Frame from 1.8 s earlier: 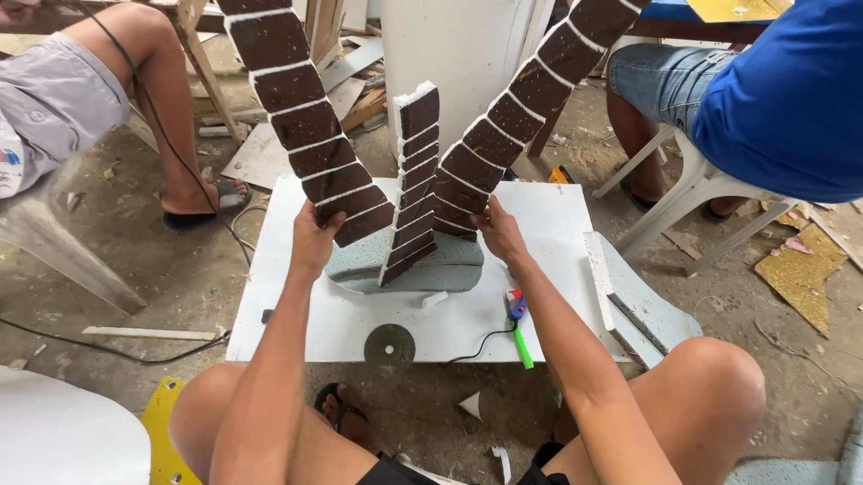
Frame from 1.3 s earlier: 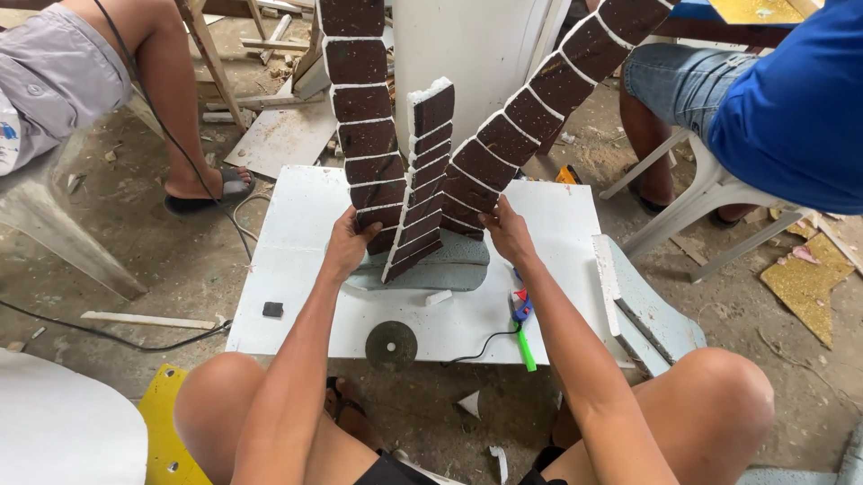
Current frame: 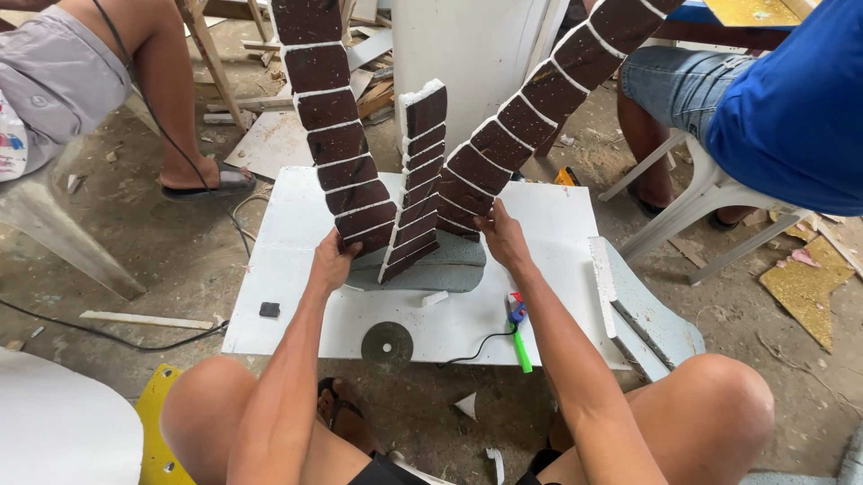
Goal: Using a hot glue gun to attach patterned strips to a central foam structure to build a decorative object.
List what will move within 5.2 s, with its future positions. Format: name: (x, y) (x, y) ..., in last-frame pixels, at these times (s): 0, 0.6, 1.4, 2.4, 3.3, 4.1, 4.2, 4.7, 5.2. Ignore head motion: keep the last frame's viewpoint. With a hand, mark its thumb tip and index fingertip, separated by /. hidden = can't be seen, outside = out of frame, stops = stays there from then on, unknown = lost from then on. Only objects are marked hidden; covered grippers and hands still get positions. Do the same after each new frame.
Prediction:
brown white-striped foam strip, tapered: (330, 121) (256, 135) (297, 110) hidden (511, 104) (509, 128) (516, 130) (550, 137) (542, 196)
brown white-striped foam strip, curved: (535, 110) (527, 116) (532, 99) (399, 87) (357, 120) (388, 144) (388, 146) (270, 147) (174, 178)
left hand: (359, 244)/(359, 232) (294, 199)/(295, 170) (327, 210)/(326, 201) (356, 186)/(364, 173) (360, 240)/(357, 225) (367, 248)/(364, 238) (365, 247)/(362, 239) (354, 230)/(346, 219) (301, 207)/(296, 214)
right hand: (478, 218)/(481, 213) (475, 218)/(479, 210) (477, 199)/(474, 187) (415, 162)/(407, 143) (472, 240)/(490, 204) (468, 241)/(478, 236) (469, 242)/(480, 236) (516, 237)/(545, 207) (536, 313)/(549, 290)

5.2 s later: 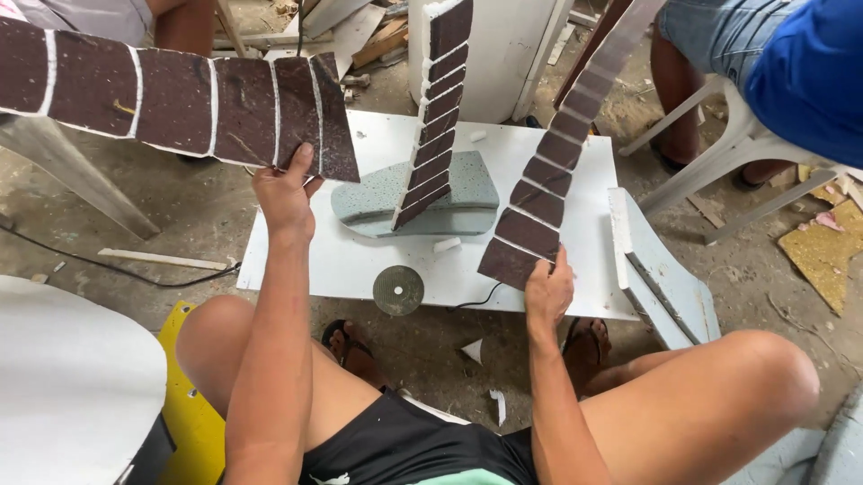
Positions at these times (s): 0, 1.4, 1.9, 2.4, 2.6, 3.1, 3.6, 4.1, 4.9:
brown white-striped foam strip, tapered: (566, 135) (505, 165) stops
brown white-striped foam strip, curved: (175, 101) (165, 98) (123, 109) (135, 131) (140, 132) (152, 123) (149, 125) (162, 125) (342, 91)
green utility knife: hidden (529, 288) (617, 302) (351, 92) (332, 62) (328, 52) (325, 73) (330, 153) (462, 269)
left hand: (310, 140)/(304, 148) (327, 138)/(313, 136) (325, 140)/(315, 136) (303, 138)/(294, 137) (306, 138)/(302, 141) (307, 137)/(297, 163) (305, 137)/(301, 148) (295, 143)/(281, 142) (359, 164)/(347, 151)
right hand: (547, 261)/(562, 240) (522, 305)/(532, 280) (614, 309)/(617, 329) (356, 115)/(352, 107) (336, 84)/(337, 67) (330, 72)/(337, 72) (327, 95)/(335, 88) (333, 172)/(338, 173) (470, 288)/(465, 281)

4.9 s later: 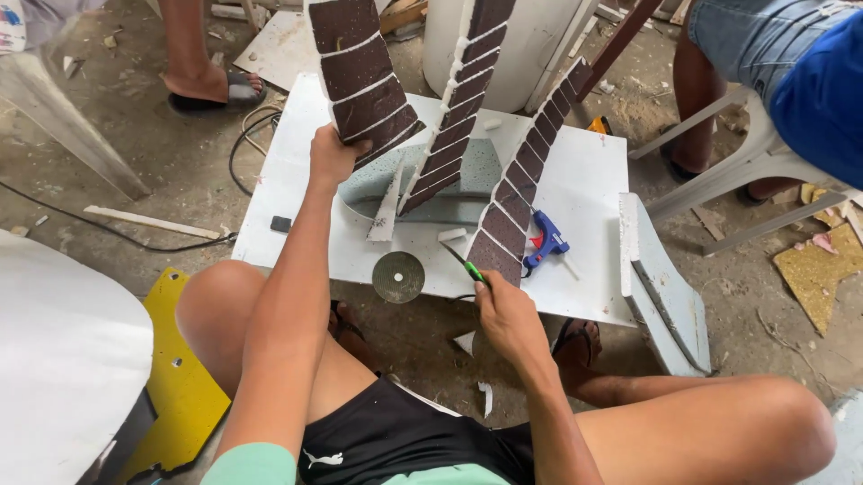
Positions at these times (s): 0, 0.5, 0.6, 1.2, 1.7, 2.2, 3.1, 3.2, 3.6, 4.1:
brown white-striped foam strip, curved: (357, 67) (385, 71) (383, 67) (402, 50) (384, 53) (226, 14) (145, 92) (149, 92) (147, 90) (141, 90)
green utility knife: (471, 269) (463, 278) (430, 267) (388, 236) (394, 237) (387, 252) (374, 27) (379, 19) outside (366, 41)
white wedge-shaped foam offcut: (386, 213) (386, 213) (386, 213) (386, 213) (392, 211) (371, 242) (368, 258) stops
left hand: (369, 148)/(357, 133) (381, 164)/(376, 153) (382, 165)/(378, 153) (379, 172)/(377, 163) (377, 163)/(373, 150) (318, 86)/(301, 73) (308, 104)/(300, 100) (310, 103)/(297, 95) (304, 103)/(295, 106) (300, 102)/(283, 96)
right hand: (478, 290)/(472, 282) (449, 286)/(449, 283) (422, 278)/(423, 276) (385, 243)/(388, 221) (390, 241)/(394, 234) (373, 262)/(392, 250) (371, 46)/(380, 21) (375, 42)/(385, 14) (368, 29)/outside (365, 65)/(379, 34)

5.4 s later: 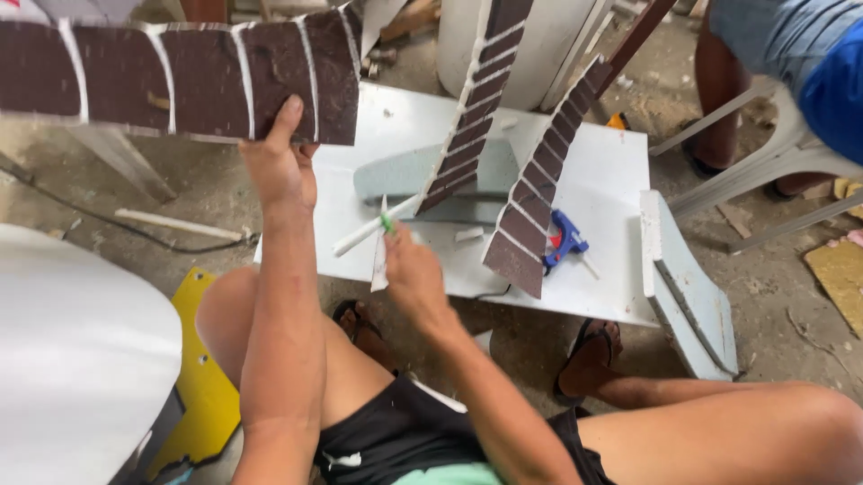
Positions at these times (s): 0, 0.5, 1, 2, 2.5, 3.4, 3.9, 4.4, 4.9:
brown white-striped foam strip, tapered: (539, 175) (539, 175) (539, 175) (558, 171) (548, 171) (621, 171) (614, 172) stops
brown white-striped foam strip, curved: (182, 78) (353, 72) (364, 74) (362, 73) (372, 83) (384, 59) (391, 57) (397, 79) (391, 85)
green utility knife: (387, 222) (466, 273) (454, 268) (547, 272) (541, 263) (672, 263) (449, 249) (412, 250) (433, 217)
thin brown foam offcut: (371, 229) (415, 276) (415, 276) (415, 276) (415, 276) (415, 276) (415, 276) (415, 276) (403, 296)
left hand: (295, 102)/(275, 103) (381, 150)/(370, 137) (384, 169)/(377, 168) (385, 178)/(379, 172) (393, 183)/(387, 184) (402, 180)/(391, 181) (405, 179)/(395, 174) (408, 179)/(399, 169) (406, 176)/(398, 165)
right hand: (387, 238)/(384, 230) (461, 280)/(464, 276) (439, 276)/(449, 287) (520, 263)/(552, 272) (511, 261)/(540, 264) (652, 261)/(666, 266) (434, 251)/(429, 247) (391, 258)/(398, 255) (387, 234)/(431, 231)

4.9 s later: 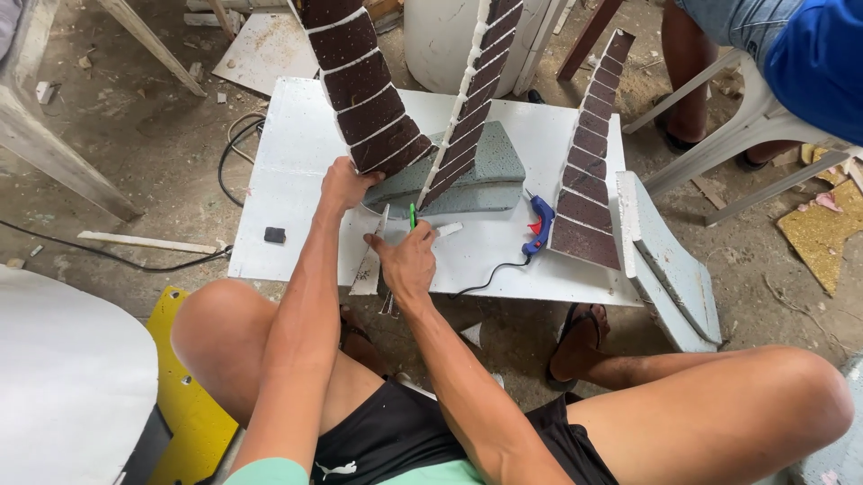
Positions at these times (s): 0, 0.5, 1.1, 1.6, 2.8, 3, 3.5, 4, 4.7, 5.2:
brown white-striped foam strip, tapered: (588, 159) (588, 159) (588, 159) (588, 159) (588, 159) (588, 159) (589, 154) (615, 137) (568, 41) (557, 30)
brown white-striped foam strip, curved: (359, 84) (356, 70) (371, 58) (366, 54) (354, 53) (353, 55) (358, 52) (363, 52) (357, 32) (359, 25)
green utility knife: (413, 217) (395, 211) (443, 235) (528, 195) (504, 198) (502, 201) (594, 186) (635, 182) (548, 123) (532, 148)
white wedge-shaped foam offcut: (369, 264) (376, 269) (542, 366) stops
thin brown foam offcut: (388, 299) (394, 301) (442, 360) stops
small white foam block: (449, 229) (449, 229) (443, 283) (438, 328) (483, 388) stops
right hand: (367, 238)/(411, 231) (379, 235)/(404, 229) (453, 233)/(442, 221) (515, 199)/(509, 190) (501, 199)/(498, 198) (501, 204)/(499, 198) (571, 198)/(605, 207) (581, 187)/(600, 188) (519, 119)/(541, 116) (501, 145)/(509, 135)

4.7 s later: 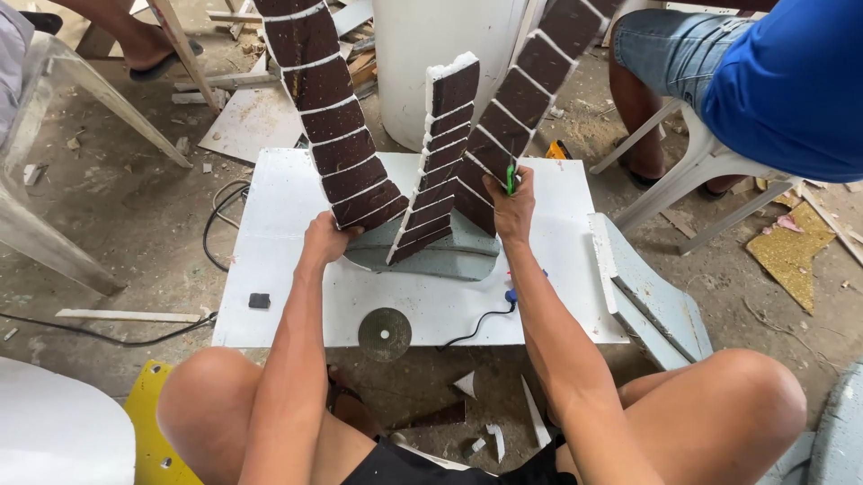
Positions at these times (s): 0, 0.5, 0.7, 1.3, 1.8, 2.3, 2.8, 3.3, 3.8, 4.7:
brown white-striped foam strip, tapered: (519, 108) (509, 98) (509, 89) (503, 89) (501, 92) (501, 90) (501, 107) (508, 109) (491, 103) (493, 98)
brown white-striped foam strip, curved: (328, 110) (330, 104) (328, 99) (319, 97) (323, 95) (320, 95) (319, 108) (321, 112) (306, 103) (327, 112)
green utility knife: (511, 179) (500, 202) (499, 198) (496, 193) (493, 194) (493, 194) (492, 203) (491, 208) (490, 187) (489, 188)
right hand: (484, 177)/(504, 173) (470, 201)/(477, 192) (472, 198)/(476, 187) (472, 199)/(471, 185) (471, 201)/(471, 187) (473, 200)/(473, 186) (474, 200)/(478, 192) (476, 200)/(482, 197) (469, 193)/(471, 184) (467, 192)/(467, 176)

